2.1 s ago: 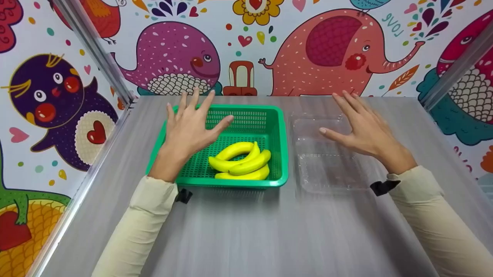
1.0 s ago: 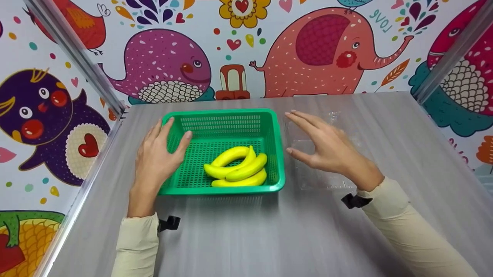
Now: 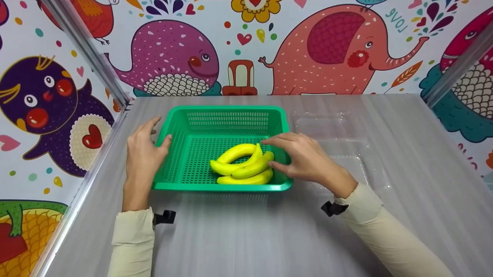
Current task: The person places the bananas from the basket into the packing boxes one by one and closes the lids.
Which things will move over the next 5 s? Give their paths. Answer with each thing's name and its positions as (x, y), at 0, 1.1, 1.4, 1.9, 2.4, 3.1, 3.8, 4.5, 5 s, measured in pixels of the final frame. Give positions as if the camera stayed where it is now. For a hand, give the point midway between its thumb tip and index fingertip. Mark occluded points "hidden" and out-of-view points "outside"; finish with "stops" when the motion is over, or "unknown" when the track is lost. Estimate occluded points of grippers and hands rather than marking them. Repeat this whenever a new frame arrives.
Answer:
yellow banana: (254, 168) (250, 169) (248, 170) (244, 161) (250, 149) (295, 140) (333, 149) (335, 160) (329, 162)
left hand: (165, 129) (166, 139) stops
right hand: (265, 158) (248, 173) (249, 174) (246, 167) (251, 156) (294, 146) (332, 154) (333, 165) (328, 166)

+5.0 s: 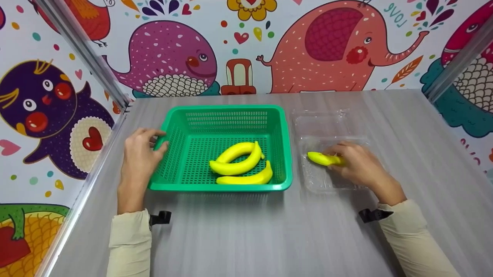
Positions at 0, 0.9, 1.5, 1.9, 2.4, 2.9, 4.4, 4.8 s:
yellow banana: (329, 160) (328, 159) (340, 161) stops
right hand: (328, 164) (324, 164) (318, 164) (306, 163) (286, 162) (268, 161) (247, 182) (248, 182)

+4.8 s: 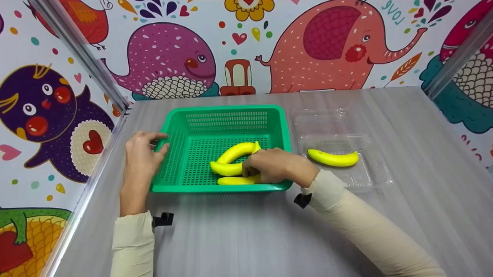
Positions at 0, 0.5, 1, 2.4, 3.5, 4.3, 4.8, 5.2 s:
yellow banana: (243, 181) (244, 181) (244, 180) (249, 169) (268, 163) (292, 161) (307, 156) (320, 155)
right hand: (250, 182) (248, 183) (248, 184) (255, 173) (275, 169) (297, 168) (310, 162) (321, 161)

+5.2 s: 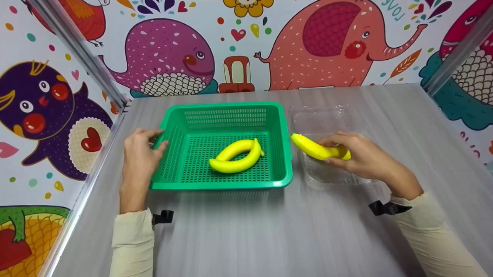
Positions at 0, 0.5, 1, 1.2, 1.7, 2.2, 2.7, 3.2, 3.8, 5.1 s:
yellow banana: (319, 152) (329, 157) (331, 164) (332, 166) stops
right hand: (320, 158) (331, 163) (335, 170) (335, 172) (336, 173) (328, 166) (310, 157) (284, 157) (260, 158) (241, 166)

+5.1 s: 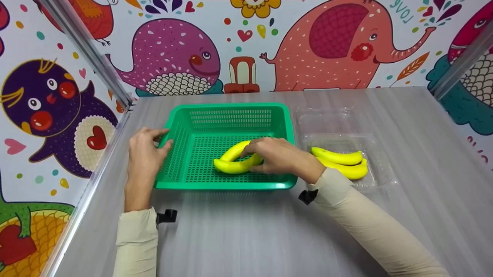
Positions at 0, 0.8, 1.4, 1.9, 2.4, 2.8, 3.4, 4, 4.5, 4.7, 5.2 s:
yellow banana: (241, 166) (242, 171) (242, 171) (242, 166) (243, 157) (246, 154) (254, 146) (271, 136) (286, 132) (293, 132) (311, 135)
right hand: (245, 167) (244, 173) (245, 175) (245, 169) (246, 162) (250, 159) (259, 152) (273, 143) (289, 140) (296, 139) (312, 141)

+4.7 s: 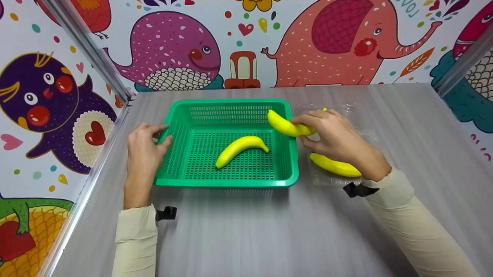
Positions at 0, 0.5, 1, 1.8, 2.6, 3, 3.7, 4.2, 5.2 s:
yellow banana: (295, 129) (313, 132) (325, 140) (339, 147) (338, 153) (337, 154) stops
right hand: (297, 136) (314, 138) (326, 147) (340, 154) (341, 159) (340, 160) (337, 151) (316, 152) (277, 142)

